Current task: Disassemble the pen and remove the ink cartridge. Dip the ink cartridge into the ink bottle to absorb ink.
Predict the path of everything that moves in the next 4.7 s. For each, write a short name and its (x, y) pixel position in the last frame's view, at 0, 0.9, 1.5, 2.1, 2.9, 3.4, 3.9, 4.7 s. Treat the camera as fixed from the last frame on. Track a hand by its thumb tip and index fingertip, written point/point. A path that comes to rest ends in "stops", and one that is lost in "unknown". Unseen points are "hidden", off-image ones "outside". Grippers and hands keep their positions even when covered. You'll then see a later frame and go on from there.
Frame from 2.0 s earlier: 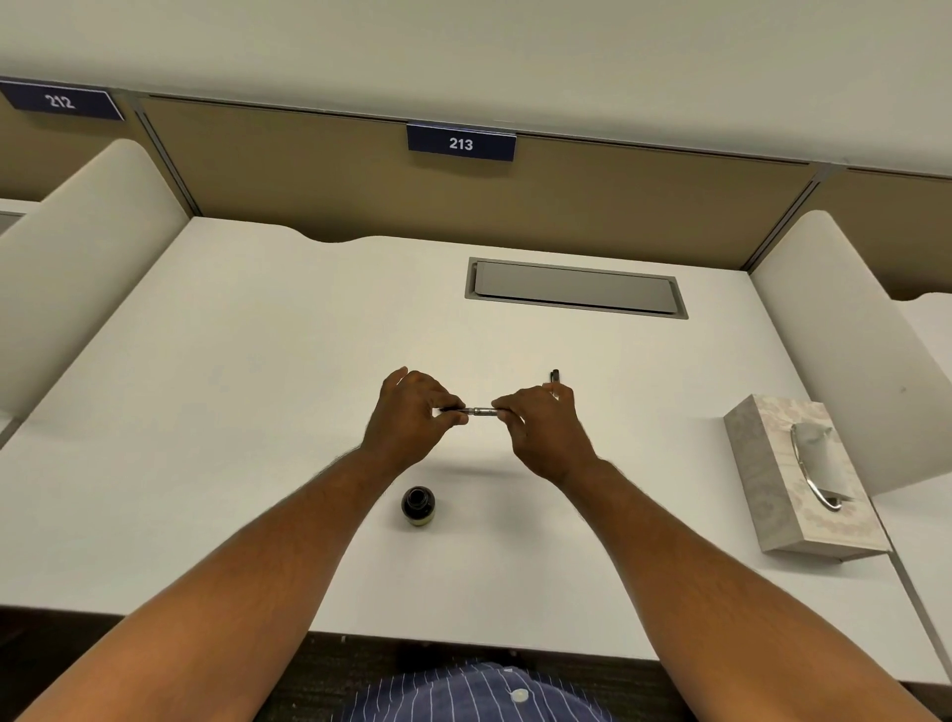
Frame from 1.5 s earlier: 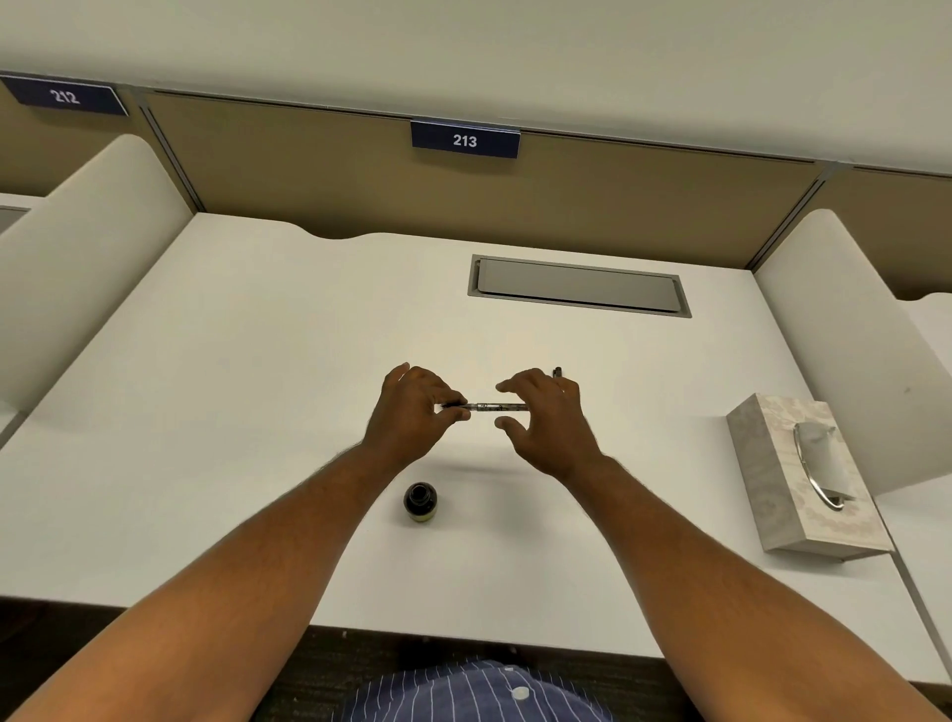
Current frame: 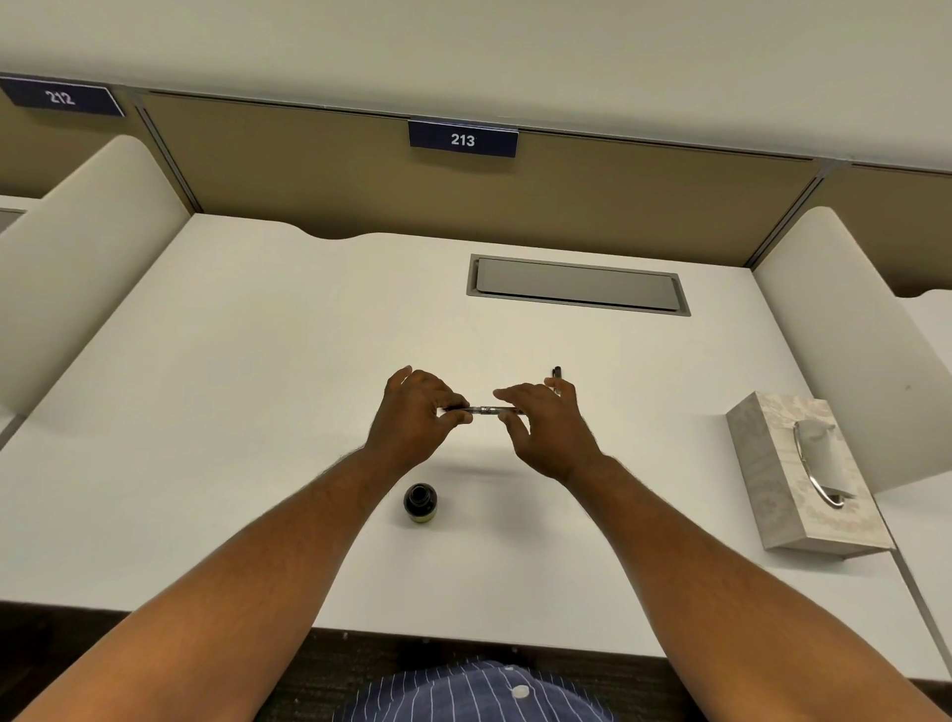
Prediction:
pen nib section with red-tipped ink cartridge: (464, 408) (474, 412) (478, 430) (466, 437) (445, 458) (439, 481) (422, 486) (414, 485)
silver pen barrel: (500, 409) (511, 414) (569, 448) (574, 452) (586, 460) stops
left hand: (469, 413)/(465, 409) (475, 415)/(470, 411) (463, 432)/(461, 429) (452, 441)/(450, 435) (442, 475)/(432, 457) (426, 510)/(411, 471) (423, 497)/(424, 486) (417, 495)/(419, 488)
right hand: (505, 415)/(498, 398) (512, 420)/(506, 411) (570, 450)/(566, 449) (573, 453)/(577, 456) (476, 445)/(471, 441) (465, 468)/(459, 465) (440, 478)/(431, 476) (430, 481)/(427, 478)

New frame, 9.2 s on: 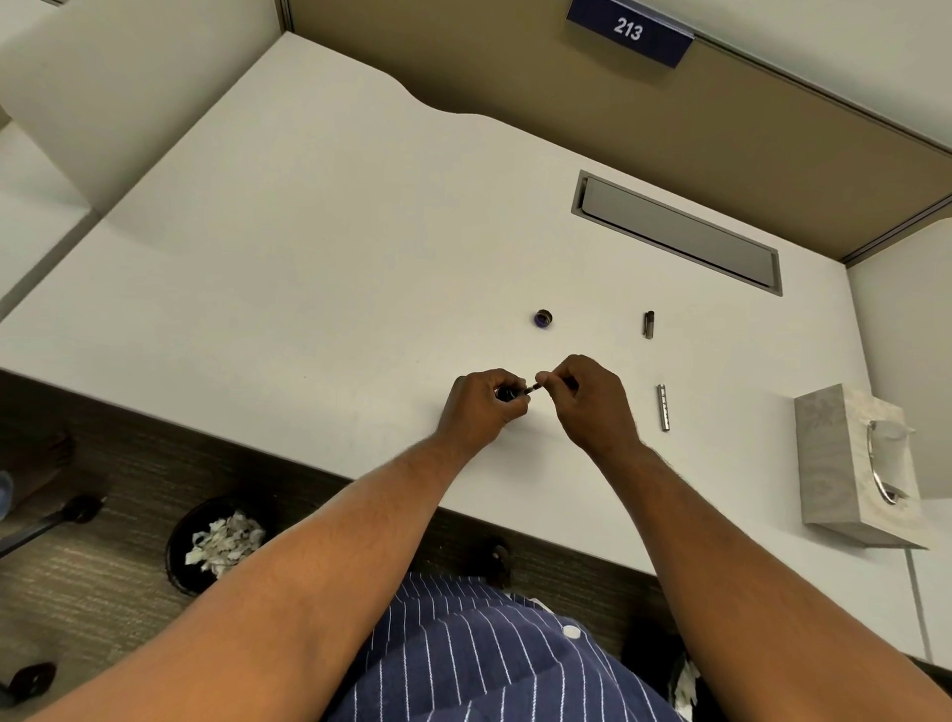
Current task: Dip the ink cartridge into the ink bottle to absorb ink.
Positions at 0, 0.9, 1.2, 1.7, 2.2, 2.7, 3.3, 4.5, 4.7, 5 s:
pen nib section with red-tipped ink cartridge: (530, 389) (529, 388) (528, 389) (529, 390) (529, 390) (531, 388) (546, 379) (638, 380) (660, 385) (731, 395)
left hand: (525, 400)/(524, 392) (526, 401)/(522, 392) (525, 400)/(522, 392) (525, 400)/(522, 390) (525, 401)/(523, 393) (526, 400)/(523, 393) (535, 392)/(538, 383) (636, 378)/(636, 374) (656, 381)/(657, 380) (724, 392)/(729, 390)
right hand: (544, 377)/(557, 389) (546, 386)/(546, 384) (545, 377)/(559, 394) (545, 376)/(560, 395) (550, 383)/(546, 382) (553, 379)/(548, 383) (579, 372)/(576, 371) (661, 413)/(656, 408) (699, 420)/(697, 413) (786, 420)/(784, 416)

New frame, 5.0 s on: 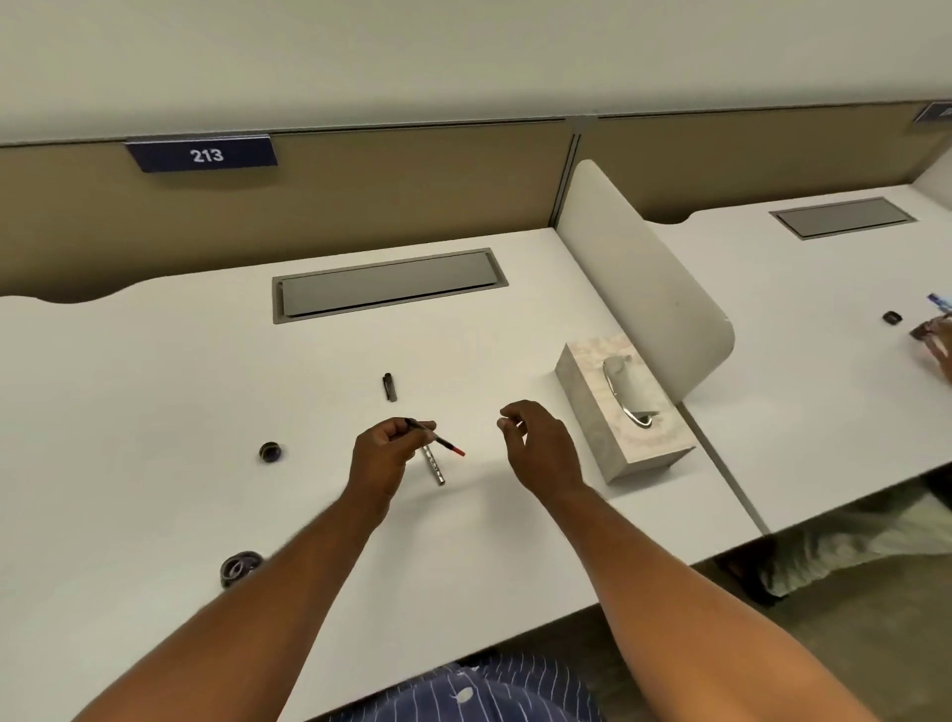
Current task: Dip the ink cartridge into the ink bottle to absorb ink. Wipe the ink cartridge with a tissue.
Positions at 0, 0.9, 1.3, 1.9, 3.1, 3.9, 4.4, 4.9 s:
pen nib section with red-tipped ink cartridge: (436, 438) (490, 422) (488, 419) (422, 436) (287, 436) (287, 441) (291, 429) (284, 421)
white tissue: (626, 381) (623, 380) (580, 373) (392, 411) (267, 428) (272, 422) (239, 417) (261, 394)
left hand: (429, 438)/(431, 435) (483, 421)/(482, 418) (489, 418)/(479, 415) (417, 435)/(415, 428) (236, 442)/(221, 416) (258, 420)/(270, 411) (227, 408)/(218, 391) (250, 404)/(253, 384)
right hand: (505, 423)/(503, 420) (619, 406)/(622, 384) (596, 382)/(594, 363) (414, 416)/(410, 413) (295, 454)/(302, 455) (280, 452)/(292, 451) (302, 446)/(303, 445) (278, 419)/(290, 421)

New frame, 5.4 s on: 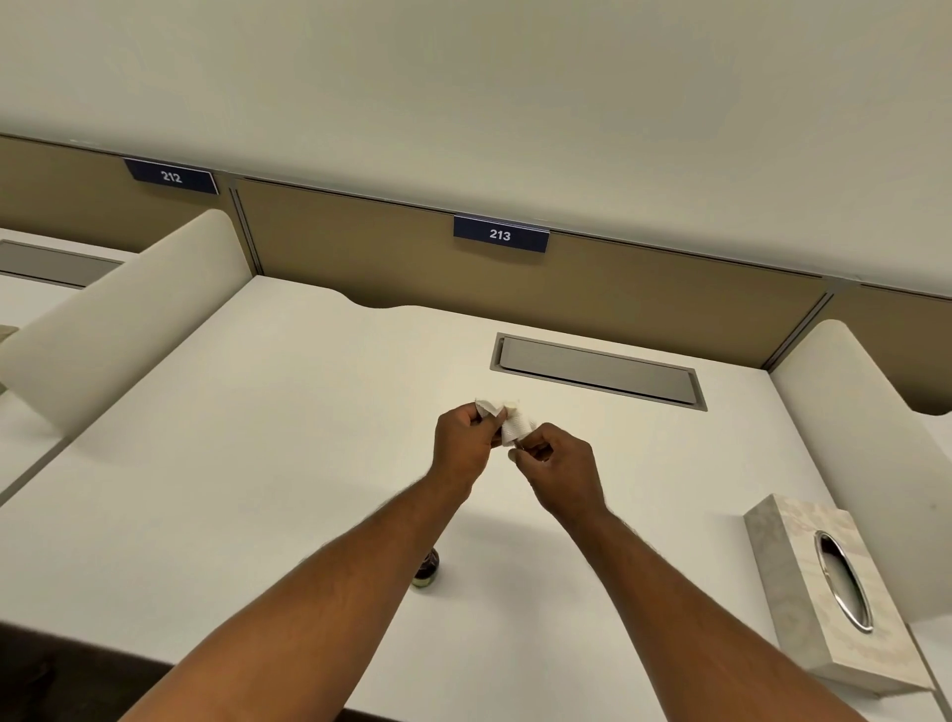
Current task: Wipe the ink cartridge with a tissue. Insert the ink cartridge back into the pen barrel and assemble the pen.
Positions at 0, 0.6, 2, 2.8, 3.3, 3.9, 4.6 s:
pen nib section with red-tipped ink cartridge: (519, 445) (521, 442) (519, 443) (531, 449) (547, 499) (547, 509) (538, 452)
silver pen barrel: (597, 553) (597, 553) (597, 553) (597, 553) (597, 553) (598, 541) (583, 488)
white tissue: (506, 421) (495, 417) (501, 430) (515, 457) (542, 507) (536, 517) (529, 462)
left hand: (501, 413)/(504, 417) (489, 407)/(493, 415) (499, 423)/(498, 421) (520, 446)/(518, 447) (548, 490)/(545, 506) (543, 499)/(543, 509) (534, 441)/(531, 456)
right hand: (515, 456)/(523, 455) (526, 458)/(529, 457) (522, 456)/(520, 455) (535, 467)/(535, 466) (572, 522)/(577, 518) (598, 555)/(603, 553) (590, 505)/(593, 496)

